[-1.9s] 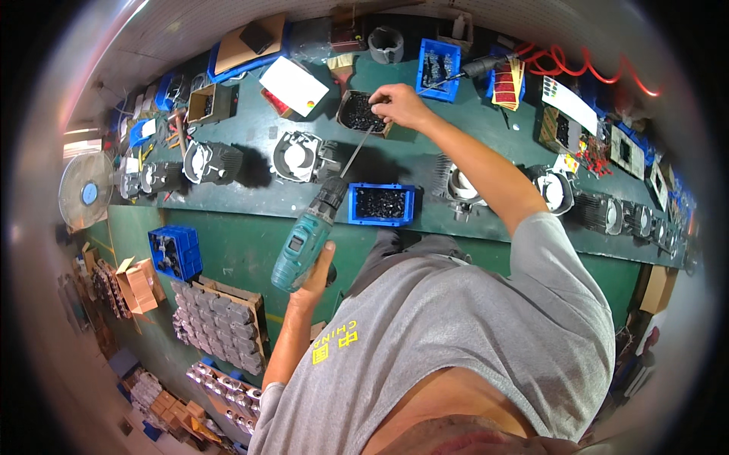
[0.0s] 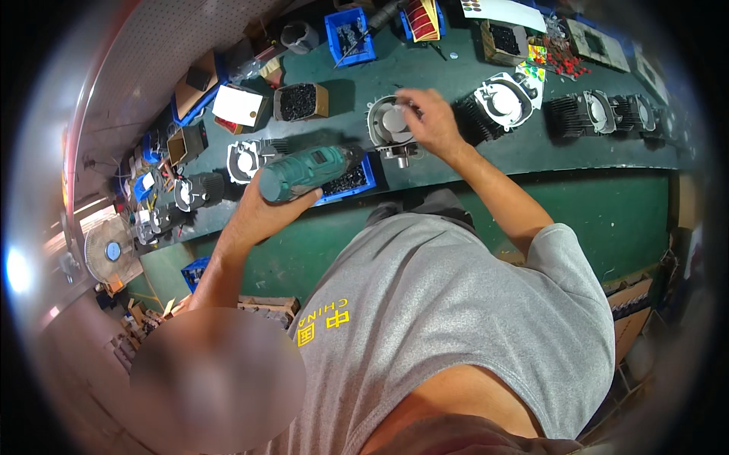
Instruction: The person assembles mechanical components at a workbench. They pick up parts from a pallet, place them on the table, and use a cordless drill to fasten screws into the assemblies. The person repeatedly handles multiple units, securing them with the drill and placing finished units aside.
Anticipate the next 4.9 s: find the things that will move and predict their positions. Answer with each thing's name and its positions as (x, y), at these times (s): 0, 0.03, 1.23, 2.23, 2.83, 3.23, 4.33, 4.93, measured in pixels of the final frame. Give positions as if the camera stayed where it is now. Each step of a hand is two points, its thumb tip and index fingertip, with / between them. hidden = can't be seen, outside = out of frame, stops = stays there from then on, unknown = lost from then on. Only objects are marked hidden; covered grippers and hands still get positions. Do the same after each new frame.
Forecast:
teal cordless drill: (305, 172) (308, 171) (340, 164) (347, 172) (305, 186) (266, 217) (243, 218) (248, 201)
left hand: (318, 195)/(310, 173) (319, 196)/(310, 173) (329, 187)/(331, 160) (330, 188)/(328, 169) (321, 201)/(312, 187) (289, 217)/(281, 211) (262, 219)/(259, 215) (267, 206)/(264, 202)
right hand: (403, 118)/(395, 104) (408, 109)/(402, 92) (395, 101)/(396, 98) (392, 100)/(394, 99) (395, 87)/(393, 84) (311, 106)/(308, 106) (306, 109)/(305, 109) (307, 98)/(309, 89)

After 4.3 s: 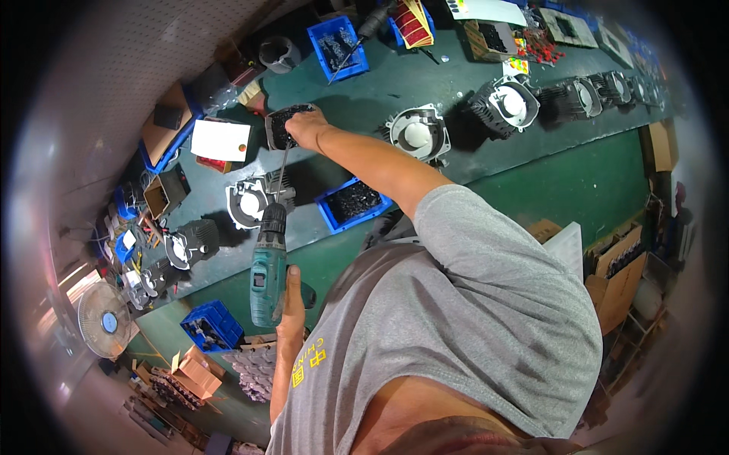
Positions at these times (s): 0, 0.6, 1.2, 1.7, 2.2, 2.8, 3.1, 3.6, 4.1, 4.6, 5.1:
teal cordless drill: (269, 271) (271, 250) (284, 255) (299, 210) (441, 151) (478, 148) (514, 140) (586, 139) (600, 132) (606, 169) (555, 235)
small black screw: hidden (309, 112) (305, 101) (443, 107) (541, 102) (584, 116) (595, 145) (616, 134) (622, 129) (608, 123) (581, 168)
left hand: (293, 267)/(285, 263) (297, 252)/(290, 247) (314, 254)/(305, 247) (324, 214)/(313, 202) (464, 164)/(447, 150) (502, 160)/(482, 145) (531, 155)/(515, 141) (593, 153)/(589, 148) (605, 148)/(603, 142) (612, 175)/(610, 171) (566, 237)/(560, 233)
right hand: (300, 134)/(297, 133) (308, 122)/(308, 111) (304, 112)/(306, 91) (448, 109)/(442, 104) (545, 104)/(538, 101) (590, 119)/(582, 114) (599, 146)/(592, 142) (616, 135)/(611, 131) (623, 129)/(617, 125) (610, 121)/(605, 118) (585, 165)/(579, 162)

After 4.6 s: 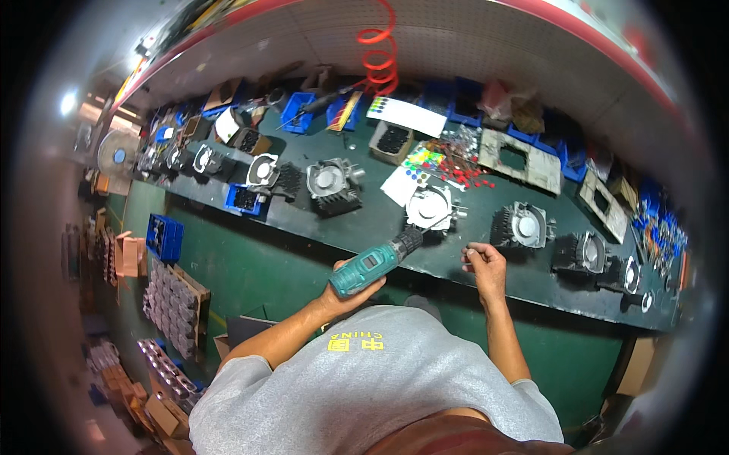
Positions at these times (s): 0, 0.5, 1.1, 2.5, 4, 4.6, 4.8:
teal cordless drill: (371, 265) (282, 277) (223, 282) (172, 217) (192, 189) (207, 201) (211, 199)
small black screw: (467, 253) (366, 261) (268, 232) (207, 189) (235, 175) (241, 215) (248, 219)
left hand: (384, 281)/(381, 273) (291, 289)/(289, 281) (231, 286)/(231, 288) (177, 220)/(177, 220) (196, 197)/(198, 194) (209, 212)/(212, 204) (214, 211)/(217, 203)
right hand: (471, 251)/(468, 246) (368, 259)/(367, 255) (267, 231)/(269, 230) (205, 190)/(210, 189) (232, 176)/(236, 175) (236, 216)/(242, 214) (243, 221)/(249, 218)

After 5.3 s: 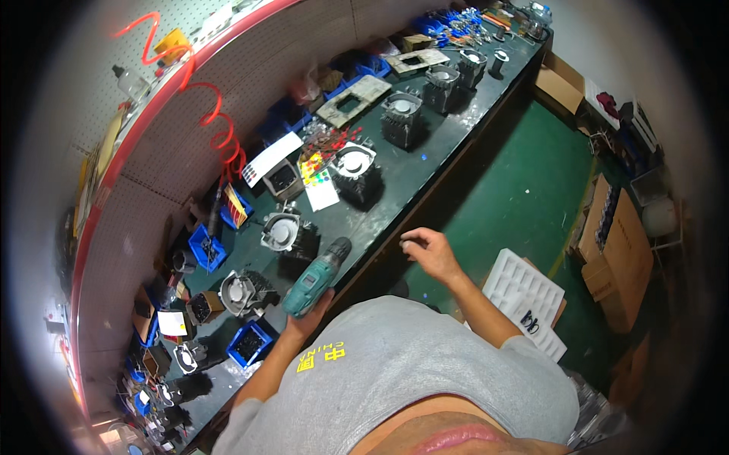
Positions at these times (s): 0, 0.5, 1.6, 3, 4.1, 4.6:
teal cordless drill: (316, 280) (413, 199) (436, 100) (468, 65) (466, 74) (466, 66)
small brown cardboard box: (416, 43) (416, 43) (416, 43) (416, 43) (432, 32) (436, 42)
small black screw: (404, 241) (480, 210) (474, 91) hidden hidden hidden
left hand: (332, 294)/(327, 288) (422, 218)/(423, 205) (450, 107)/(445, 103) (477, 66)/(473, 64) (474, 74)/(472, 76) (475, 67)/(472, 65)
right hand: (405, 245)/(403, 240) (483, 209)/(481, 205) (476, 90)/(471, 91) (452, 44)/(447, 43) (442, 36)/(439, 35) (447, 44)/(443, 43)

